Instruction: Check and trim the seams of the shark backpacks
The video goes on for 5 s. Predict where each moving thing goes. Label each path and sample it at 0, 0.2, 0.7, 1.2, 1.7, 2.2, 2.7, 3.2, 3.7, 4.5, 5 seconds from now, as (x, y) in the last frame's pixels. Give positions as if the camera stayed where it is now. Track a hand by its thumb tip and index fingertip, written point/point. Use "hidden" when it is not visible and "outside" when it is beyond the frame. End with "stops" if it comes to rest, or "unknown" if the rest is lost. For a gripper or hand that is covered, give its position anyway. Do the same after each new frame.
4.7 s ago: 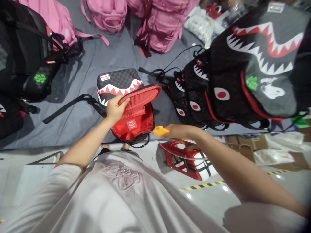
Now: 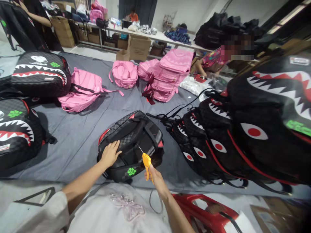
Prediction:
orange air blow gun: (147, 161) (151, 159) (150, 137) (140, 135) (137, 141) (146, 157) (176, 148) (176, 157) (155, 186) (132, 173) (146, 176)
black shark backpack: (131, 146) (133, 146) (130, 145) (126, 143) (125, 144) (128, 144) (134, 144) (137, 141) (132, 139) (133, 137) (139, 136)
left hand: (120, 149)/(120, 142) (113, 141)/(118, 152) (111, 141)/(116, 149) (113, 143)/(116, 150) (116, 145)/(116, 144) (119, 151)/(117, 141) (135, 175)/(141, 164) (134, 153)/(134, 151) (122, 143)/(121, 139) (119, 139)/(124, 144) (118, 137)/(130, 145)
right hand: (150, 164)/(145, 169) (153, 164)/(147, 169) (151, 141)/(153, 148) (139, 142)/(142, 147) (141, 141)/(145, 146) (152, 152)/(156, 159) (178, 152)/(180, 159) (177, 162)/(181, 174) (156, 193)/(158, 201) (132, 180)/(136, 183) (143, 177)/(146, 180)

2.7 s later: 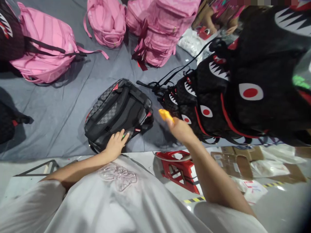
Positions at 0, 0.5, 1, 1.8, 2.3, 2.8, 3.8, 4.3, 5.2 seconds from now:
orange air blow gun: (165, 116) (164, 125) (142, 152) (122, 143) (136, 144) (138, 148) (119, 160) (127, 155) (132, 166)
black shark backpack: (119, 116) (122, 112) (119, 111) (124, 108) (128, 106) (129, 105) (123, 106) (132, 105) (121, 103)
left hand: (124, 145)/(130, 135) (122, 125)/(123, 124) (108, 117)/(108, 112) (106, 113)/(112, 118) (103, 111)/(117, 118) (102, 110)/(115, 114) (114, 139)/(118, 126) (131, 123)/(137, 117) (122, 115)/(128, 111)
right hand: (166, 120)/(168, 126) (164, 130)/(167, 140) (143, 157)/(144, 162) (122, 149)/(126, 151) (132, 145)/(135, 147) (135, 151)/(137, 153) (118, 166)/(118, 170) (124, 160)/(123, 161) (129, 173)/(125, 175)

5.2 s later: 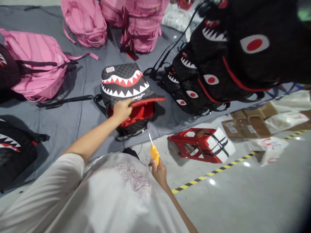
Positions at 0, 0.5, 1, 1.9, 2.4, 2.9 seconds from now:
orange air blow gun: (155, 154) (149, 148) (144, 142) (138, 134) hidden hidden
black shark backpack: (127, 97) (139, 111) (129, 105) (128, 106) (117, 96) (121, 101)
left hand: (132, 108)/(136, 103) (166, 129)/(155, 127) (140, 98)/(132, 104) (139, 97)/(135, 107) (141, 101)/(136, 107) (130, 98)/(124, 104)

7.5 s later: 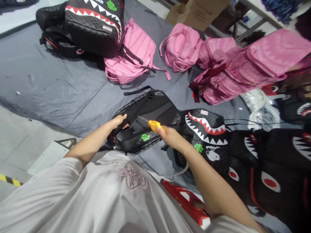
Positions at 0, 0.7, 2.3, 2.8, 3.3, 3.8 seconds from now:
orange air blow gun: (155, 126) (181, 134) hidden (149, 154) (150, 158) (137, 179)
black shark backpack: hidden (144, 122) (154, 118) (156, 119) (157, 117) (158, 116)
right hand: (157, 127)/(158, 133) (185, 131)/(186, 136) unknown

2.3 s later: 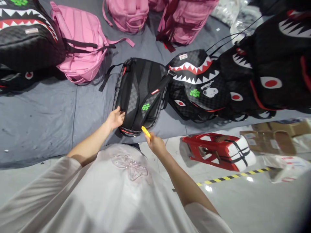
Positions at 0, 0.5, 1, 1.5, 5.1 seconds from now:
orange air blow gun: hidden (155, 128) (158, 131) (158, 156) (153, 141)
black shark backpack: (140, 95) (142, 95) (142, 93) (141, 91) (133, 96)
left hand: (120, 107)/(126, 110) (120, 104)/(131, 109) (119, 103)/(130, 107) (122, 102)/(134, 107) (140, 92)/(135, 100)

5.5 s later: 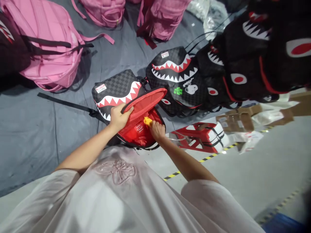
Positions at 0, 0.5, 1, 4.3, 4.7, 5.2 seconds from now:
orange air blow gun: (148, 122) (141, 125) (147, 135) hidden (142, 106) (146, 111)
black shark backpack: (127, 107) (129, 99) (129, 100) (197, 67) stops
pink backpack: (51, 47) (51, 47) (51, 47) (32, 33) (86, 101) (102, 126)
left hand: (133, 107)/(126, 114) (132, 105)/(127, 109) (134, 101)/(129, 105) (78, 85)/(71, 78) (110, 134)/(108, 126) (94, 136)/(95, 134)
right hand: (148, 126)/(152, 125) (142, 128)/(143, 126) (148, 138)/(150, 136) unknown

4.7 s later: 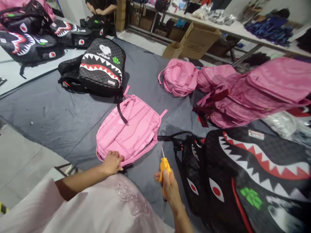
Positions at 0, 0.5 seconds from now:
orange air blow gun: (165, 168) (166, 176)
pink backpack: (129, 131) (128, 149)
left hand: (120, 164)/(123, 155) (109, 154)/(110, 153)
right hand: (164, 168)/(158, 168) (171, 160)/(175, 172)

